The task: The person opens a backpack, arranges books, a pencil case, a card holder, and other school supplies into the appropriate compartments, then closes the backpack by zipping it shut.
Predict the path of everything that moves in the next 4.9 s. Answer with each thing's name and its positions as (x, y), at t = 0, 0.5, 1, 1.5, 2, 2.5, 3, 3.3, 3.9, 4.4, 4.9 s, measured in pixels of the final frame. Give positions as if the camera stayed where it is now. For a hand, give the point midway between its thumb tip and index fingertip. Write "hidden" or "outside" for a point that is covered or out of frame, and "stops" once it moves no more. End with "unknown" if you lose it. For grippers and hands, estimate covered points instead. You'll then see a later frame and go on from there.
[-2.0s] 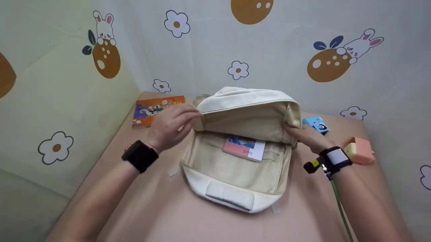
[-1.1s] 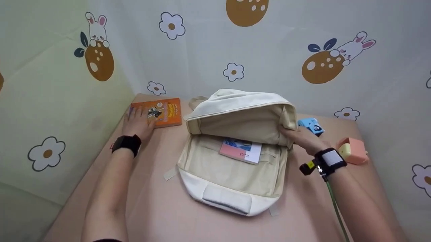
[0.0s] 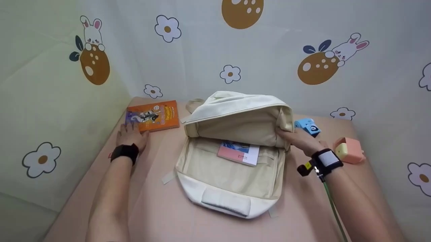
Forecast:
orange cartoon book: (152, 116) (152, 117) (149, 126) (153, 136) (156, 138) (155, 139) (151, 137) (151, 131) (176, 121) (232, 171) (230, 171)
left hand: (138, 130) (141, 134) (145, 152) (153, 163) (140, 147) (138, 149) (134, 144) (132, 137) (152, 126) (205, 161) (209, 166)

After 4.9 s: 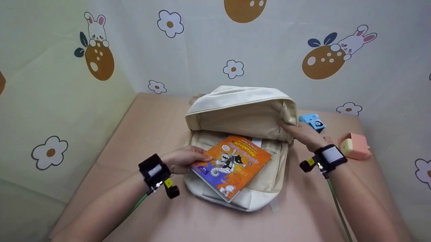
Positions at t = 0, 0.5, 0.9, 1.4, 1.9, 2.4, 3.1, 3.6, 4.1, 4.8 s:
orange cartoon book: (231, 166) (231, 159) (228, 152) (235, 150) (235, 151) (239, 146) (240, 146) (240, 146) (240, 146) hidden
left hand: (210, 161) (211, 153) (208, 147) (221, 145) (226, 158) (235, 146) (215, 138) (191, 125) (199, 130) (200, 137)
right hand: (279, 125) (279, 125) (279, 124) (280, 126) (278, 126) (279, 127) (280, 128) (280, 131) (278, 126) (277, 144)

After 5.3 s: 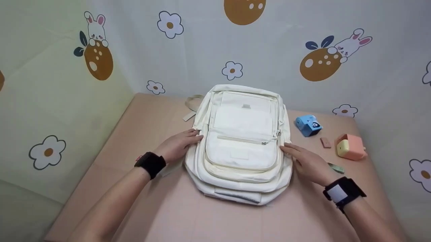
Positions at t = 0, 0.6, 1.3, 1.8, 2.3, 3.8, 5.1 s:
left hand: (196, 142) (196, 146) (190, 134) (188, 138) (187, 136) (183, 152) (182, 154)
right hand: (283, 154) (275, 165) (271, 149) (226, 147) (198, 145) (199, 154) (216, 173)

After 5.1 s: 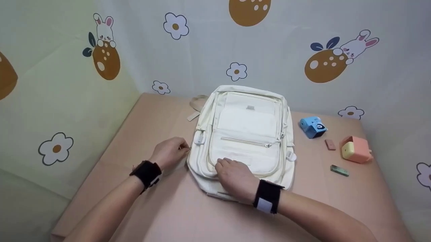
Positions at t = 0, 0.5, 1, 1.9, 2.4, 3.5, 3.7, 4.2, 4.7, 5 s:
left hand: (185, 153) (183, 168) (184, 167) (185, 170) (201, 183) (200, 181) (206, 183) (224, 190) (221, 192) (220, 194)
right hand: (218, 173) (219, 172) (225, 181) (249, 172) (248, 171) (272, 184) (272, 180) (273, 182) (279, 185) (281, 185)

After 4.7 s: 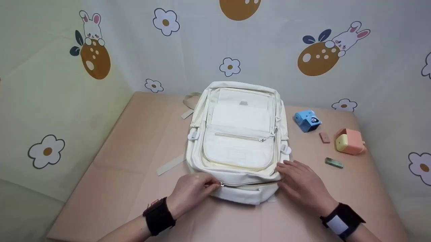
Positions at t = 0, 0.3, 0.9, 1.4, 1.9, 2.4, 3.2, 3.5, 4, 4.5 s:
left hand: (216, 189) (216, 190) (233, 192) (244, 193) (209, 176) (209, 168) (209, 169) (208, 170) (208, 170) (249, 182)
right hand: (275, 179) (276, 179) (275, 176) (276, 175) (276, 175) (271, 181) (253, 189) (266, 192) (284, 189) (285, 188)

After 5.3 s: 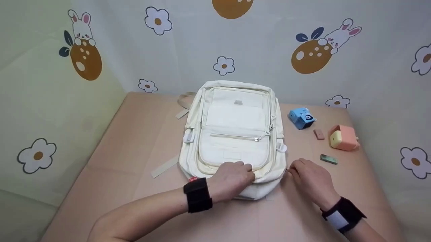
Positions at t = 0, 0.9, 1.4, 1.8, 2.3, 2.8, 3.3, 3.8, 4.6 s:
left hand: (244, 184) (269, 185) (266, 179) (265, 179) (265, 180) (265, 180) (260, 152) (261, 136) (259, 135)
right hand: (287, 174) (286, 165) (287, 161) (287, 151) (285, 141) (284, 143) (286, 132) (267, 125) (273, 132)

